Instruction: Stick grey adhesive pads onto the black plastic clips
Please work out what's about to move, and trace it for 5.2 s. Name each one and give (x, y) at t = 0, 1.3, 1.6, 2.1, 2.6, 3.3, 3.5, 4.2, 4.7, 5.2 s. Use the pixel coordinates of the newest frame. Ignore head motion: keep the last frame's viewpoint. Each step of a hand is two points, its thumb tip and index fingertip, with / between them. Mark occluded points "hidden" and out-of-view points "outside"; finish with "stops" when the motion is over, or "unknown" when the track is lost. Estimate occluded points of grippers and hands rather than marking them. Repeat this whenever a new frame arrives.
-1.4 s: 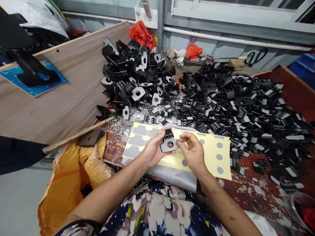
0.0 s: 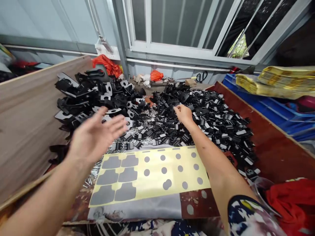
black plastic clip: hidden (132, 163) (135, 176) (138, 176) (137, 177) (131, 172) (97, 85) hidden hidden hidden
black plastic clip: hidden (143, 156) (143, 156) (143, 156) (143, 156) (143, 156) (145, 154) (111, 162) (118, 170) (130, 178)
grey adhesive pad: (125, 192) outside (142, 179) (140, 181) (138, 182) (129, 182) hidden hidden hidden hidden
grey adhesive pad: (128, 175) (128, 175) (128, 175) (128, 175) (128, 175) (128, 175) (128, 175) (128, 175) (136, 179) (138, 178)
left hand: (113, 117)/(117, 110) (137, 165)/(136, 151) (129, 164)/(138, 159) (133, 165)/(142, 160) (136, 172)/(141, 161) (132, 171)/(139, 153) (80, 104)/(96, 101) (118, 160)/(113, 150) (121, 162)/(123, 153) (129, 163)/(138, 158)
right hand: (175, 109)/(174, 110) (131, 228)/(125, 224) (150, 173)/(153, 168) (150, 174)/(151, 172) (150, 175)/(149, 176) (152, 166)/(150, 161) (153, 153)/(154, 149) (137, 181)/(134, 180) (143, 175)/(148, 170) (147, 171)/(150, 169)

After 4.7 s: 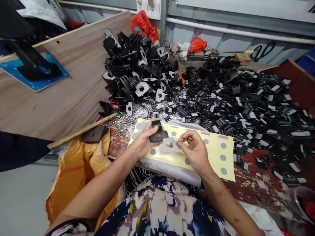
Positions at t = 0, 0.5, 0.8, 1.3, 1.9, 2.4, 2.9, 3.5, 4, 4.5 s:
black plastic clip: (158, 132) (171, 141) (169, 140) (167, 138) (165, 107) hidden hidden hidden hidden hidden
black plastic clip: hidden hidden hidden hidden hidden hidden (192, 98) (168, 133) (168, 138) (173, 141)
grey adhesive pad: (169, 145) (171, 145) (169, 144) (169, 147) (161, 112) hidden hidden hidden hidden hidden
grey adhesive pad: (137, 148) (137, 148) (137, 148) (137, 148) (137, 148) (137, 148) (137, 148) (137, 148) (176, 145) (173, 146)
yellow backing sheet with grey dots: (181, 147) (181, 147) (181, 147) (181, 147) (177, 146) (198, 153) (199, 151) (204, 154) stops
left hand: (160, 127)/(158, 120) (168, 129)/(173, 128) (167, 129)/(172, 128) (175, 140)/(168, 129) (163, 101)/(163, 96) (179, 154)/(187, 145) (175, 137)/(176, 119) (172, 134)/(170, 124) (171, 130)/(171, 126) (170, 130)/(176, 130)
right hand: (177, 143)/(183, 140) (180, 142)/(183, 140) (179, 142)/(181, 141) (175, 142)/(176, 141) (177, 156)/(175, 145) (207, 120)/(201, 120) (193, 101)/(191, 102) (168, 162)/(162, 162) (185, 144)/(188, 141) (182, 143)/(184, 140)

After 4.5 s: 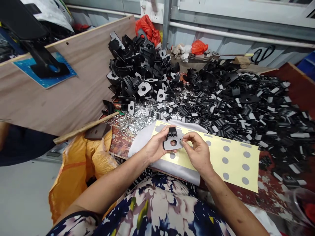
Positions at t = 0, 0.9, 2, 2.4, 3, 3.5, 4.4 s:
black plastic clip: (172, 139) (171, 138) (165, 140) hidden hidden hidden hidden
black plastic clip: hidden hidden hidden hidden (164, 124) (165, 127) (178, 138)
grey adhesive pad: (173, 144) (171, 143) (163, 147) hidden hidden hidden hidden
grey adhesive pad: (178, 134) (178, 134) (178, 134) (178, 134) (178, 134) (176, 151) (177, 143)
left hand: (170, 128)/(175, 128) (169, 129)/(173, 128) (167, 140)/(175, 127) (159, 93)/(160, 90) (169, 126)/(165, 115) (170, 127)/(165, 118) (175, 127)/(179, 127)
right hand: (182, 141)/(183, 138) (179, 141)/(181, 139) (181, 121)/(177, 122) (187, 84)/(183, 86) (189, 137)/(184, 131) (191, 149)/(189, 145) (186, 139)/(189, 138)

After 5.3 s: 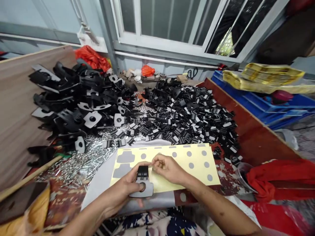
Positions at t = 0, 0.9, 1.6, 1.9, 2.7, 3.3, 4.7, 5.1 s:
black plastic clip: hidden (161, 135) (134, 153) (130, 161) (132, 171) (139, 182) hidden hidden
grey adhesive pad: (122, 171) hidden (123, 188) (140, 172) (135, 174) (138, 189) hidden hidden
grey adhesive pad: (125, 157) (125, 157) (125, 157) (125, 157) (125, 157) (125, 157) (125, 157) (104, 173)
left hand: (146, 181)/(146, 158) (138, 161)/(145, 145) (139, 154)/(137, 142) (131, 156)/(134, 146) (132, 166)/(135, 155) (141, 183)/(145, 163) unknown
right hand: (153, 167)/(152, 164) (165, 127)/(157, 121) (136, 200)/(129, 197) (147, 169)/(148, 163) (144, 168)/(143, 164) (148, 178)/(144, 167) (145, 164)/(138, 158) (128, 179)/(124, 163)

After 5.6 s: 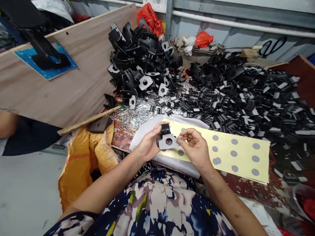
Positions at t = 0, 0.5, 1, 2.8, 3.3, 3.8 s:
yellow backing sheet with grey dots: (212, 149) (212, 149) (212, 149) (189, 139) (183, 168) (273, 209)
left hand: (163, 125)/(167, 124) (164, 126)/(168, 124) (174, 137)/(169, 125) unknown
right hand: (177, 139)/(181, 135) (175, 137)/(178, 134) (177, 141)/(175, 139) (190, 140)/(188, 143) (169, 197)/(168, 196) outside/(302, 220)

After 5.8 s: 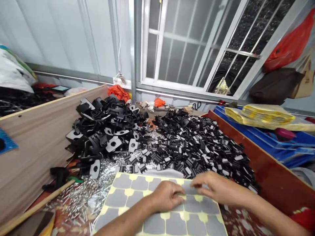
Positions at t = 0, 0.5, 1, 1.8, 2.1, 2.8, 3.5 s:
black plastic clip: hidden hidden hidden hidden hidden (192, 144) (158, 185)
yellow sheet full of grey pads: (161, 208) (156, 201) stops
right hand: (196, 191)/(190, 192) (153, 119)/(156, 115) (159, 130)/(159, 125) (188, 129)/(191, 130) (189, 129)/(196, 133) (193, 133)/(193, 134) (164, 211)/(156, 208)

